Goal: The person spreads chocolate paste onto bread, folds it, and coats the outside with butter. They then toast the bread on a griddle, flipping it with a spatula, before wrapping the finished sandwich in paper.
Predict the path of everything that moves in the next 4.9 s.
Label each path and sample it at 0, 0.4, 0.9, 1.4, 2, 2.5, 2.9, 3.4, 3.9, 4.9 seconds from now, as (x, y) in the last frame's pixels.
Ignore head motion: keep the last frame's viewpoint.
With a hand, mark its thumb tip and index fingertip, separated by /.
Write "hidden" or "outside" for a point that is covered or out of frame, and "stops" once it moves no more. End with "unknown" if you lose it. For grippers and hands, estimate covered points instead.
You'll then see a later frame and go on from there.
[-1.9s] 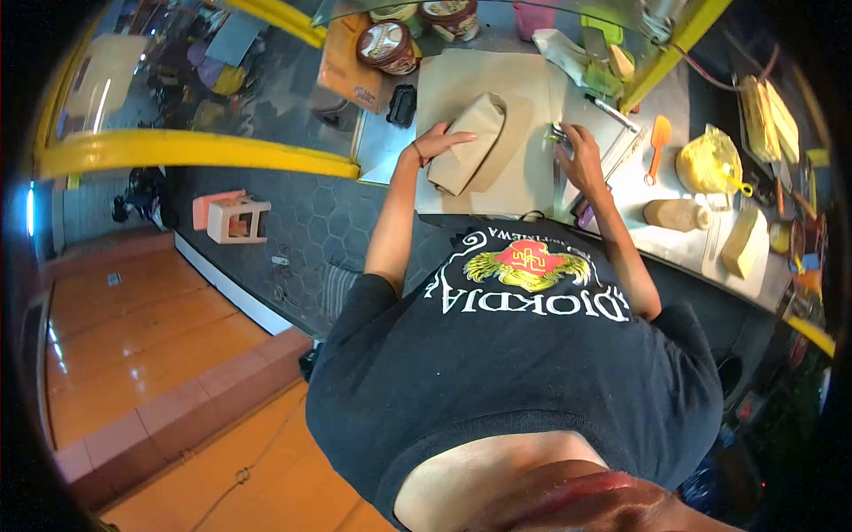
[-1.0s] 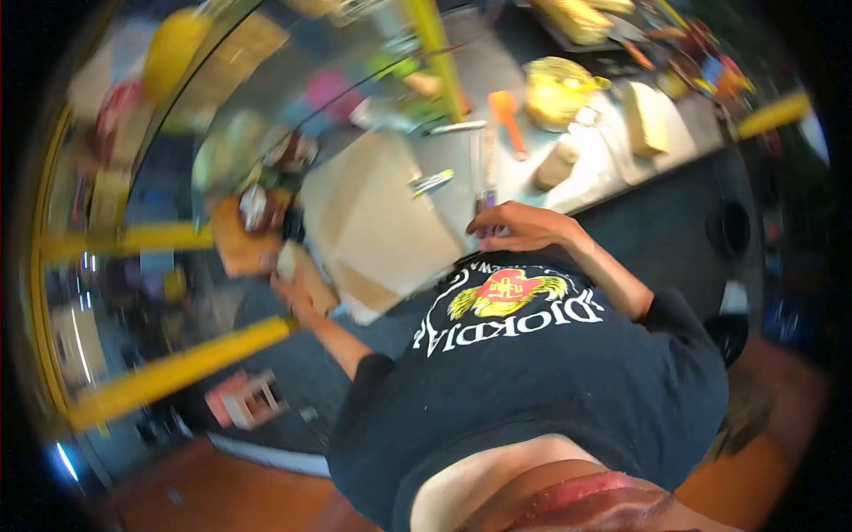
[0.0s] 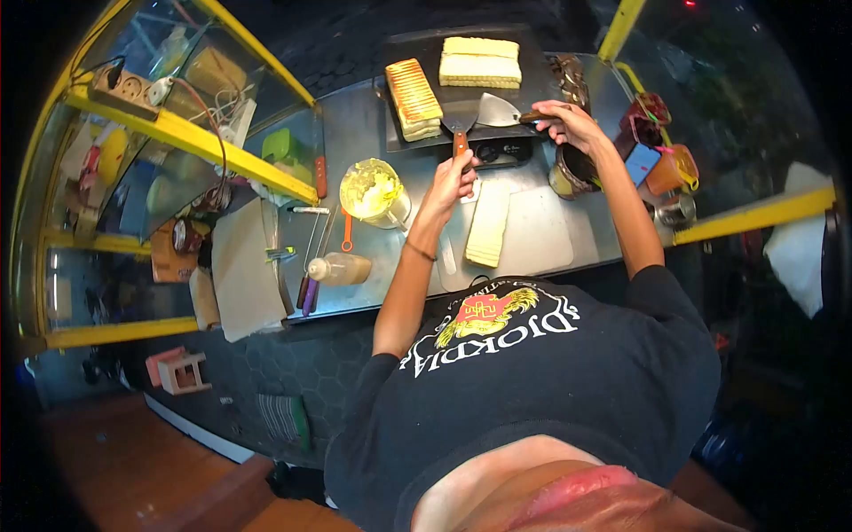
ridged toasted sandwich: (413, 98) (400, 91) (406, 99) (351, 111) (245, 262) (235, 270) stops
thick buttered sandwich: (479, 63) (479, 63) (479, 63) (479, 63) (479, 63) (479, 63) (469, 63) (482, 64) (496, 79) (496, 79)
chocolate-filled white bread: (487, 225) (487, 225) (487, 225) (487, 225) (487, 225) (487, 225) (487, 225) (487, 225) (487, 225) (492, 205)
metal spatula with orange-brown handle: (461, 133) (410, 142) (360, 122) (292, 176) (218, 305) (194, 322) (270, 267) (434, 102) (400, 88) (426, 131)
metal spatula with dark handle: (518, 117) (468, 109) (449, 109) (412, 101) (264, 240) (294, 207) (518, 65) (526, 48) (570, 86) (531, 114)
left hand: (465, 148)/(474, 163) (399, 172)/(407, 193) (358, 139)/(354, 154) (275, 219)/(287, 232) (211, 324)/(220, 334) (192, 334)/(205, 338) (218, 307)/(250, 299) (434, 112)/(437, 131) (417, 100)/(414, 118) (506, 213)/(480, 179)
right hand: (542, 104)/(536, 106) (490, 89)/(481, 93) (467, 90)/(458, 92) (408, 83)/(398, 87) (234, 248)/(240, 249) (265, 210)/(267, 208) (519, 62)/(516, 60) (543, 63)/(537, 48) (582, 88)/(579, 87) (576, 137)/(576, 122)

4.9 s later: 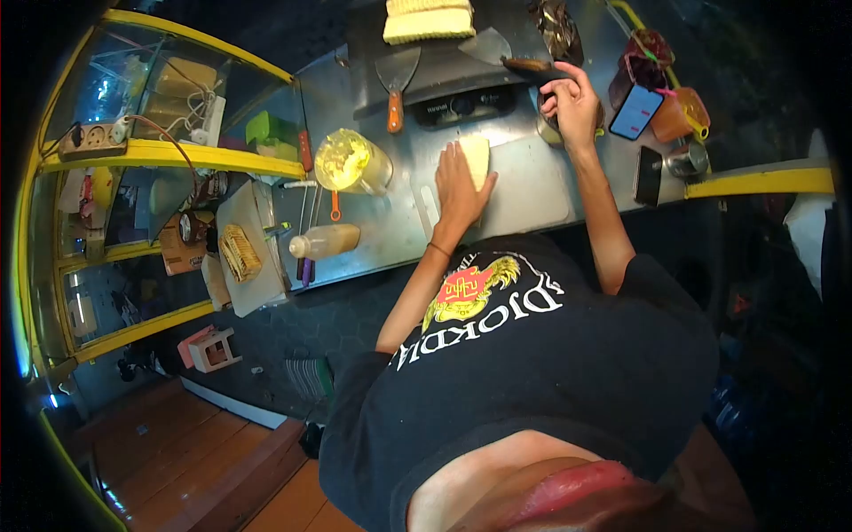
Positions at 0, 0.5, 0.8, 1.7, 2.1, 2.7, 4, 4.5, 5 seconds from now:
chocolate-filled white bread: (473, 161) (456, 178) (450, 176) (438, 188) (439, 190) (449, 190) (465, 192) stops
yellow plastic spreader: (357, 170) (357, 170) (357, 170) (357, 170) (357, 170) (357, 170) (357, 170) (331, 167) (341, 163)
left hand: (484, 169)/(450, 137) (438, 161)/(447, 159) (418, 164)/(432, 165) (441, 193)/(421, 177) (442, 193)/(422, 177) (440, 194)/(427, 181) (393, 194)/(390, 192) (374, 186)/(350, 191) (376, 187)/(350, 190)
right hand: (551, 81)/(550, 64) (496, 178)/(487, 171) (499, 173)/(490, 165) (451, 195)/(453, 172) (456, 205)/(453, 171) (481, 196)/(470, 172) (456, 149)/(451, 144) (329, 163)/(333, 150) (337, 163)/(345, 160)

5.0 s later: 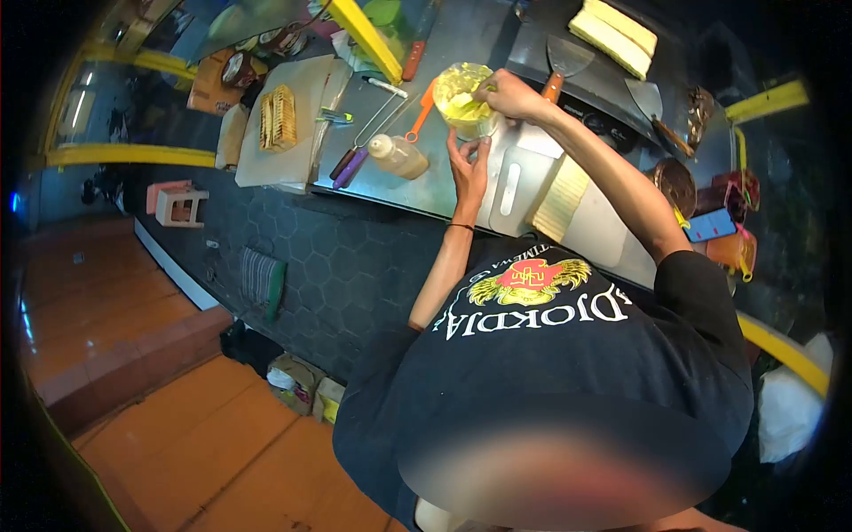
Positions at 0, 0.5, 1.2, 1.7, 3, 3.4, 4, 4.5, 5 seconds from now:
chocolate-filled white bread: (562, 199) (562, 199) (545, 183) stops
yellow plastic spreader: (473, 96) (510, 111) (580, 172) (576, 168) (551, 213) (547, 217) (569, 228) (576, 216) (561, 261)
left hand: (489, 139)/(455, 125) (494, 152)/(468, 143) (519, 160)/(540, 153) (520, 157)/(542, 155) (522, 159)/(542, 157) (527, 160)/(546, 161) (532, 159)/(548, 156) (522, 158)/(539, 161) (523, 165)/(544, 168)
right hand: (474, 94)/(478, 96) (545, 111)/(537, 121) (600, 205)/(594, 192) (597, 198)/(589, 190) (579, 242)/(572, 230) (575, 239)/(569, 227) (605, 241)/(599, 229) (603, 243)/(597, 232) (578, 280)/(577, 264)

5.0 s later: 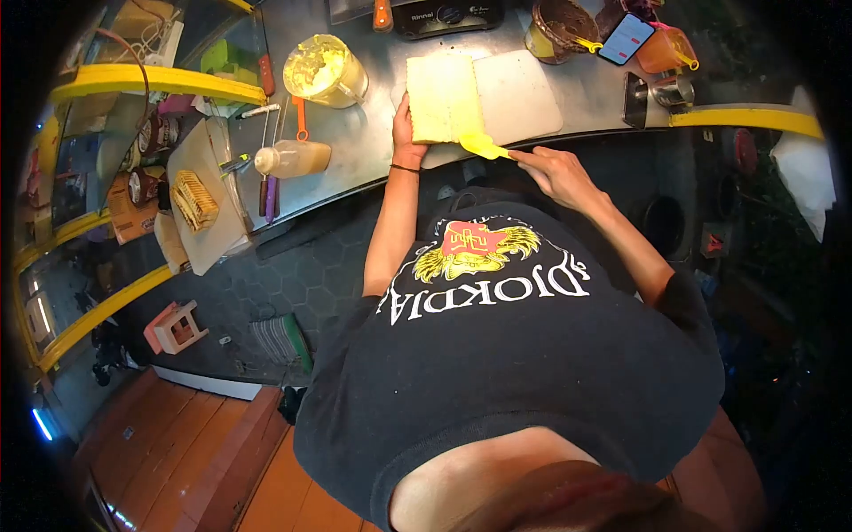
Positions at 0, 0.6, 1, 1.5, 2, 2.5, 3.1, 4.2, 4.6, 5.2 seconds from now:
yellow plastic spreader: (494, 150) (502, 153) (493, 157) (545, 112) (448, 123) (487, 67) (494, 68) (513, 73) (498, 77) (490, 114)
right hand: (520, 157)/(509, 143) (528, 164)/(517, 171) (523, 168)/(510, 174) (565, 106)/(565, 106) (483, 123)/(472, 110) (521, 82)/(512, 73) (524, 87)/(516, 73) (534, 78)/(524, 83) (525, 87)/(516, 94) (530, 112)/(522, 107)

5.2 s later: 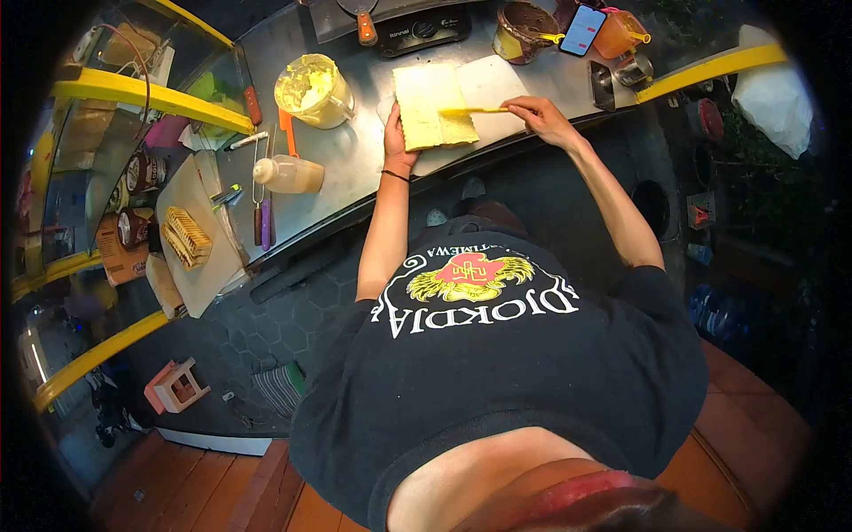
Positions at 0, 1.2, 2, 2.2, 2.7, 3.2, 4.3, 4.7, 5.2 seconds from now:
yellow plastic spreader: (475, 112) (480, 150) (522, 155) (495, 121) (495, 119) (351, 52) (325, 65) (481, 93) (469, 103)
right hand: (511, 103)/(503, 101) (509, 168)/(502, 154) (547, 169)/(541, 165) (527, 138)/(517, 137) (525, 123)/(515, 126) (392, 36)/(385, 26) (340, 44)/(345, 44) (511, 94)/(507, 90) (506, 111)/(501, 106)

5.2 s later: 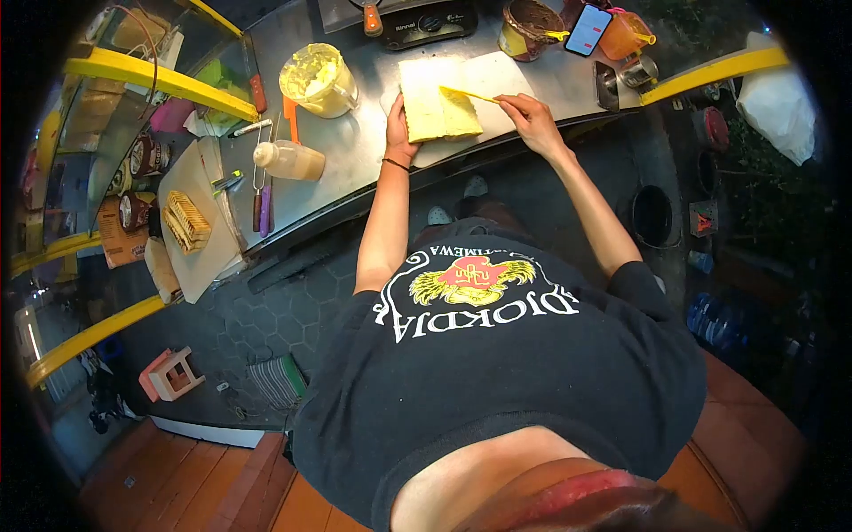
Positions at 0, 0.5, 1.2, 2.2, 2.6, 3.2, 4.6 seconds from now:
metal spatula with orange-brown handle: (371, 12) (371, 12) (371, 12) (371, 12) (380, 7) outside outside
yellow plastic spreader: (471, 96) (481, 131) (471, 73) (332, 54) stops
right hand: (508, 103)/(503, 99) (512, 138)/(507, 129) (502, 99)/(497, 90) outside outside outside outside

